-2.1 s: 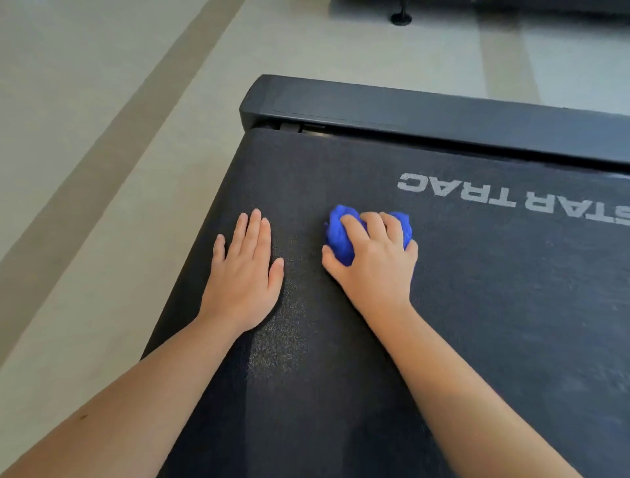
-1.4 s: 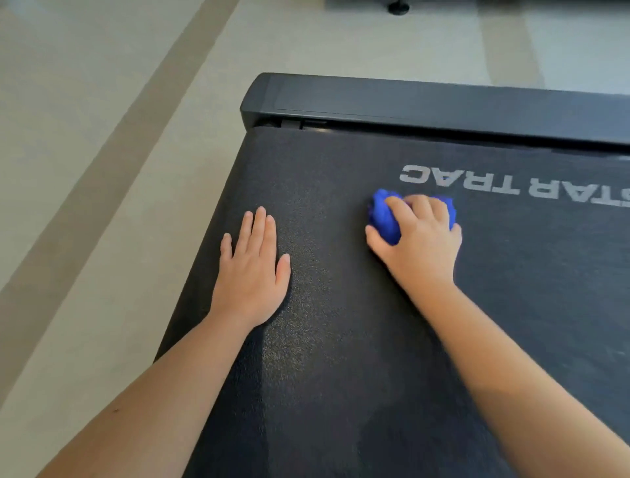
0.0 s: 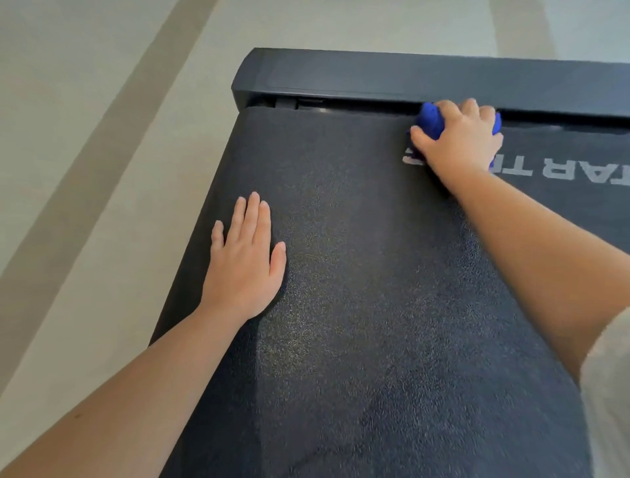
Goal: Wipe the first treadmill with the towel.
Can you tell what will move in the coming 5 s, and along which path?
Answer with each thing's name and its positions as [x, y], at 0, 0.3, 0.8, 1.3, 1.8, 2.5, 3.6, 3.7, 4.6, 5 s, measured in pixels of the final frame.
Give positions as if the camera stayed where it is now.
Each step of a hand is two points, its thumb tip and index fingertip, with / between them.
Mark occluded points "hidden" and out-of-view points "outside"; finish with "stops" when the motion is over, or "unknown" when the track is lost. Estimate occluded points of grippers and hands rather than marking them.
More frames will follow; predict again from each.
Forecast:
blue towel: [459, 126] [459, 269] outside [433, 317] outside outside [516, 200] [525, 222] [509, 171] [493, 193]
left hand: [280, 238]/[260, 197] [279, 237]/[261, 199] [327, 458]/[306, 389] [327, 453]/[306, 382] [329, 455]/[309, 383] [326, 441]/[311, 377] [445, 360]/[418, 305] stops
right hand: [415, 124]/[439, 108] [408, 275]/[432, 252] outside [375, 324]/[401, 293] outside outside [469, 202]/[485, 176] [474, 229]/[490, 206] [463, 177]/[479, 156] [451, 194]/[463, 174]

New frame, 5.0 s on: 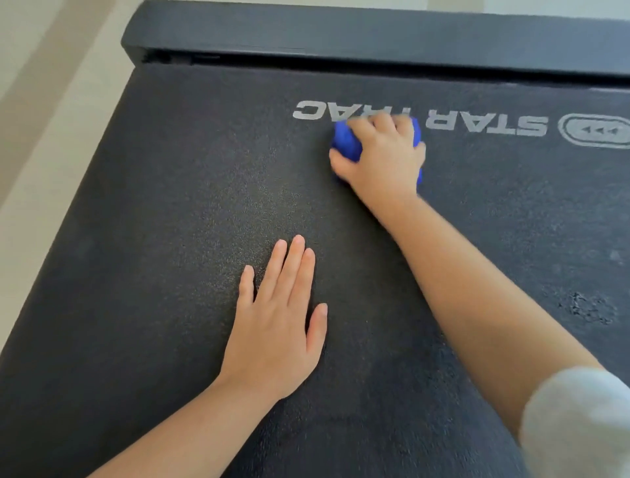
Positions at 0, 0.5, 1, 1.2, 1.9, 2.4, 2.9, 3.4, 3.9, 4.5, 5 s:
blue towel: [376, 144] [378, 149] [406, 330] [400, 409] outside outside outside [502, 351] [496, 409] [452, 262] [467, 133]
left hand: [317, 302]/[302, 254] [317, 298]/[302, 251] [319, 295]/[306, 242] [321, 297]/[306, 244] [327, 315]/[316, 273] [390, 382]/[369, 325] [399, 391]/[374, 323] [391, 384]/[372, 325] [390, 381]/[371, 324] [390, 382]/[370, 325] [395, 376]/[372, 323]
right hand: [334, 145]/[350, 126] [336, 157]/[352, 131] [355, 337]/[379, 306] [347, 414]/[375, 374] outside/[418, 455] outside/[506, 463] outside/[629, 467] [448, 359]/[460, 322] [444, 426]/[451, 379] [408, 279]/[419, 252] [425, 134]/[440, 111]

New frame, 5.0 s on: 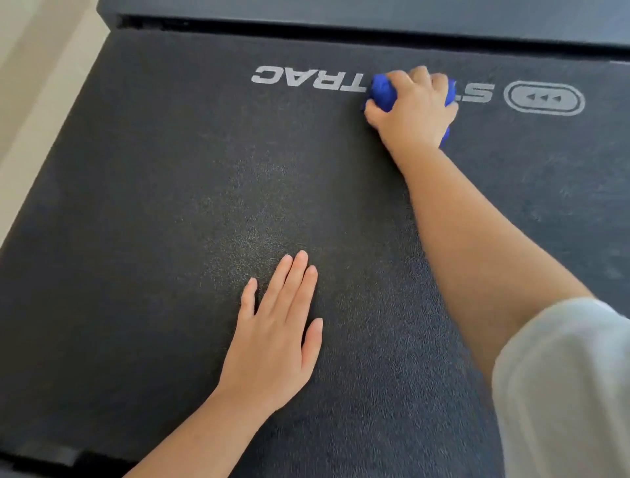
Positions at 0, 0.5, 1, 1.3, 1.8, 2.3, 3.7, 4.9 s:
blue towel: [413, 99] [409, 146] [402, 105] [411, 335] [407, 268] [542, 423] [476, 412] [528, 271]
left hand: [316, 309]/[307, 268] [316, 309]/[306, 270] [317, 306]/[307, 267] [314, 315]/[307, 270] [316, 314]/[307, 266] [347, 324]/[333, 273] [390, 363]/[371, 303] [388, 356]/[372, 299]
right hand: [372, 99]/[390, 76] [366, 150]/[380, 130] [364, 114]/[377, 93] [361, 348]/[376, 312] [358, 275]/[380, 253] [484, 424]/[500, 386] [425, 411]/[441, 371] [475, 277]/[491, 255]

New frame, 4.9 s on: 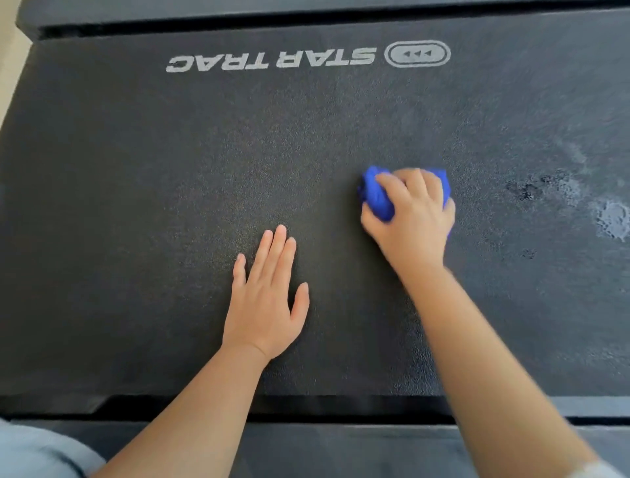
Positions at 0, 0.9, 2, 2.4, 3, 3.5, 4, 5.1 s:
blue towel: [406, 195] [446, 279] [341, 31] [374, 125] [403, 121] [424, 31] [441, 127] [420, 149]
left hand: [300, 280]/[288, 240] [305, 285]/[289, 255] [313, 196]/[297, 164] [312, 197]/[296, 164] [311, 194]/[295, 160] [313, 188]/[297, 157] [311, 194]/[295, 160] [313, 191]/[299, 150]
right hand: [366, 207]/[380, 188] [405, 282]/[420, 262] [308, 31]/[316, 12] [343, 136]/[350, 122] [369, 129]/[380, 117] [391, 30]/[405, 16] [407, 132]/[417, 121] [377, 149]/[391, 126]

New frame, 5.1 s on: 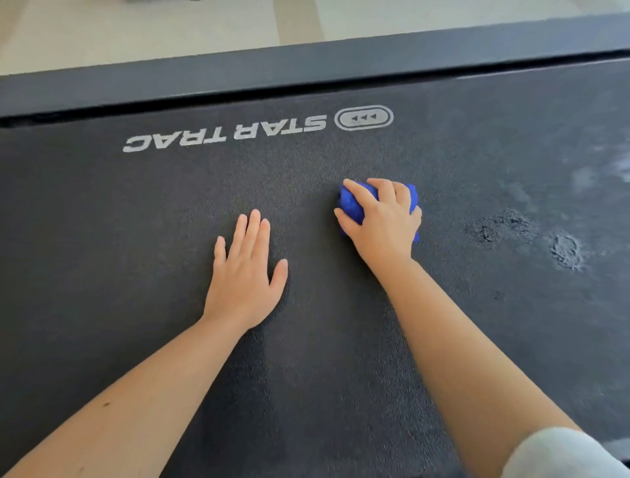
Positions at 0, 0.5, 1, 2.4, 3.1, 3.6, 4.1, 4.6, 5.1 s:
blue towel: [379, 204] [384, 343] [500, 372] outside [594, 357] [501, 326] [490, 308] [470, 264] [421, 118]
left hand: [280, 256]/[262, 216] [279, 255]/[260, 217] [342, 343]/[323, 290] [406, 334]/[382, 287] [406, 317]/[385, 301] [408, 275]/[388, 233] [410, 274]/[389, 232] [408, 276]/[379, 247] [407, 280]/[382, 246]
right hand: [338, 208]/[349, 185] [343, 353]/[356, 325] [449, 362]/[467, 337] [597, 358]/[588, 326] [556, 371]/[547, 333] [455, 335]/[461, 306] [453, 324]/[452, 293] [443, 289]/[437, 261] [393, 131]/[392, 112]

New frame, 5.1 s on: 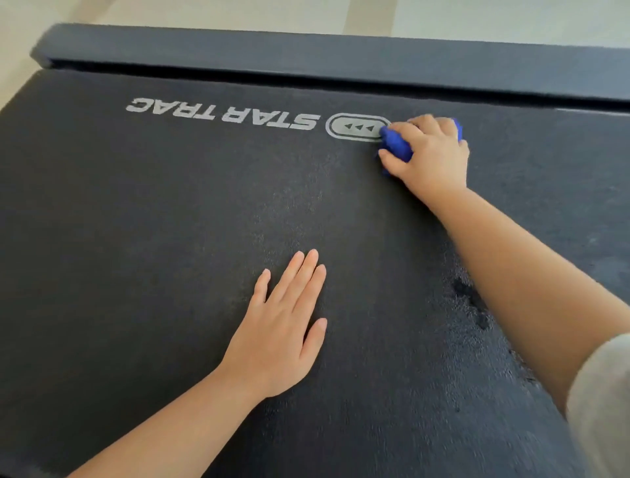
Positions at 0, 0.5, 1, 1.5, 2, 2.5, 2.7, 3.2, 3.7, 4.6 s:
blue towel: [421, 141] [436, 156] [438, 238] [482, 114] [463, 257] [469, 340] [472, 460] [529, 431] outside outside
left hand: [320, 316]/[316, 270] [323, 310]/[316, 270] [322, 311]/[317, 267] [323, 308]/[318, 268] [320, 315]/[317, 267] [323, 311]/[317, 261] [321, 309]/[318, 262] [391, 363]/[380, 305] [394, 364]/[377, 310] [387, 366]/[375, 310]
right hand: [382, 148]/[392, 126] [396, 162]/[405, 137] [399, 254]/[404, 226] [443, 115]/[457, 95] [420, 265]/[429, 246] [417, 339]/[434, 317] [412, 454]/[430, 422] [468, 420]/[490, 392] outside outside

